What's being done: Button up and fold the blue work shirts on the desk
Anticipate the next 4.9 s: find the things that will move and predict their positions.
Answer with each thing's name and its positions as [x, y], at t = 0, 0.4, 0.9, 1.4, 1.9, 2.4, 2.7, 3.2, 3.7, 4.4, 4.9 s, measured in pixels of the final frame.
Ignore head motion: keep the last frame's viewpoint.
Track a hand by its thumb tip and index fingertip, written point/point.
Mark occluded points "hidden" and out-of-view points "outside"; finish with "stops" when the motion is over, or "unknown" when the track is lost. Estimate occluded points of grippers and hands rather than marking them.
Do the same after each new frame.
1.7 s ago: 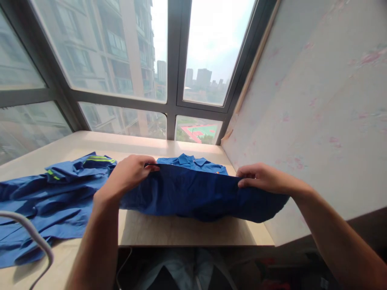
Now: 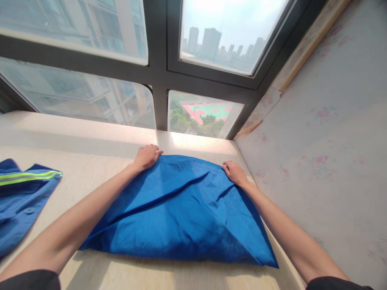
bright blue work shirt with reflective stripes: [184, 211] [184, 209] [184, 204] [179, 205] [182, 204] [185, 205] [187, 205] [182, 225] [182, 233] [180, 234] [177, 234]
left hand: [162, 152]/[158, 152] [185, 186]/[183, 173] [156, 184]/[153, 170] [142, 167]/[134, 161] [141, 158]/[139, 160] [167, 163]/[163, 154] [169, 164]/[162, 155] [164, 175]/[155, 165] [209, 252]/[210, 216] [217, 259]/[214, 226] [212, 250]/[214, 224]
right hand: [223, 166]/[222, 166] [191, 198]/[190, 182] [215, 201]/[215, 186] [222, 202]/[221, 187] [224, 205]/[221, 189] [218, 186]/[218, 174] [224, 181]/[226, 171] [228, 187]/[228, 178] [210, 178]/[208, 174] [223, 176]/[222, 171] [235, 219]/[235, 209]

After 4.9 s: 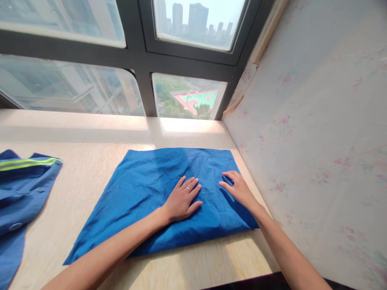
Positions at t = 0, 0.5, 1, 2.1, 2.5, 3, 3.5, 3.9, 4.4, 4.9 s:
left hand: [201, 204]/[203, 187] [200, 203]/[202, 187] [198, 204]/[201, 188] [224, 245]/[220, 220] [219, 246]/[219, 223] [218, 247]/[216, 222] stops
right hand: [221, 181]/[221, 175] [233, 200]/[237, 188] [242, 192]/[242, 194] [252, 225]/[247, 222] [261, 219]/[256, 223] [261, 224]/[260, 211] [252, 222]/[254, 227] [256, 222]/[262, 233] [264, 224]/[267, 228] [264, 218]/[262, 220]

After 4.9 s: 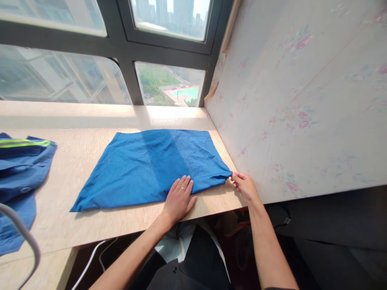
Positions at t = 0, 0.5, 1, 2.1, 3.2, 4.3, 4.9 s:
bright blue work shirt with reflective stripes: [156, 167] [156, 166] [156, 166] [158, 167] [167, 167] [161, 169] [162, 168]
right hand: [230, 174]/[230, 177] [230, 173]/[228, 174] [229, 172]/[232, 179] [225, 178]/[232, 175] [225, 176]/[236, 182] [211, 171]/[212, 166] [216, 172]/[217, 164]

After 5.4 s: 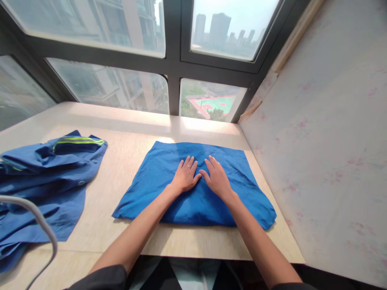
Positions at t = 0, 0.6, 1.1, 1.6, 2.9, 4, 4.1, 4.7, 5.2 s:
bright blue work shirt with reflective stripes: [197, 184] [195, 186] [193, 184] [192, 185] [189, 185] [195, 186] [196, 186] [201, 188] [200, 186]
left hand: [200, 174]/[196, 162] [169, 162]/[164, 153] [167, 160]/[159, 151] [174, 157]/[168, 152] [239, 205]/[239, 190] unknown
right hand: [202, 170]/[206, 160] [232, 165]/[233, 160] [235, 164]/[234, 159] [248, 167]/[247, 163] [218, 170]/[219, 159] [193, 158]/[196, 150] [194, 159]/[196, 150] stops

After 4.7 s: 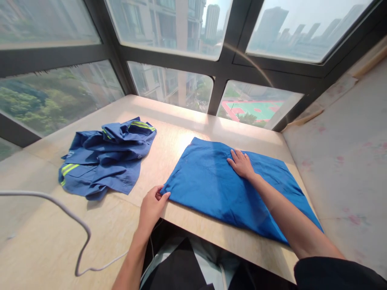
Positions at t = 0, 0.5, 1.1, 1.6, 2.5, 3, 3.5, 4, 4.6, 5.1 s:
bright blue work shirt with reflective stripes: [233, 187] [232, 185] [234, 185] [236, 186] [232, 186] [244, 192] [236, 186] [240, 177] [242, 182] [246, 181]
left hand: [168, 191]/[164, 188] [169, 193]/[170, 182] [163, 190]/[166, 187] [173, 182]/[168, 188] [172, 180]/[174, 177] [221, 196]/[225, 176] [196, 182]/[203, 184] [279, 214]/[284, 198] [286, 210]/[283, 197] [281, 219]/[284, 203]
right hand: [229, 159]/[231, 151] [229, 160]/[231, 150] [229, 159]/[231, 151] [229, 159]/[231, 151] [198, 151]/[202, 155] [195, 150]/[200, 145] [211, 132]/[213, 129] [248, 142]/[253, 143] [257, 154]/[257, 156] [267, 155]/[263, 156]

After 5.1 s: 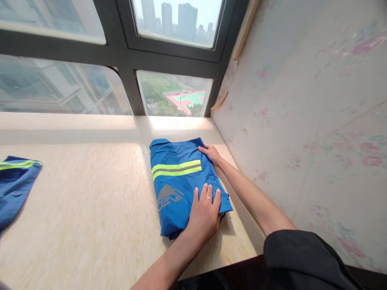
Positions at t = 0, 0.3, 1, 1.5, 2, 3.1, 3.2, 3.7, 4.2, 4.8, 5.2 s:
bright blue work shirt with reflective stripes: [186, 184] [186, 185] [186, 186] [182, 192] [183, 195] [184, 194] [183, 194] [188, 195] [209, 187] [211, 188] [215, 187]
left hand: [221, 209]/[220, 190] [221, 227]/[223, 207] [161, 225]/[160, 202] [143, 242]/[158, 214] [177, 183]/[171, 166] [167, 192]/[164, 176] [177, 216]/[178, 196] [167, 232]/[166, 209] [196, 219]/[191, 198] [202, 185]/[196, 171] [205, 184]/[194, 169]
right hand: [198, 148]/[197, 149] [197, 149]/[198, 147] [187, 179]/[193, 164] [199, 181]/[198, 172] [188, 177]/[188, 167] [189, 157]/[193, 151] [189, 158]/[194, 151] [196, 162]/[196, 153] [216, 159]/[220, 150] [208, 206]/[212, 189] [229, 205]/[234, 189]

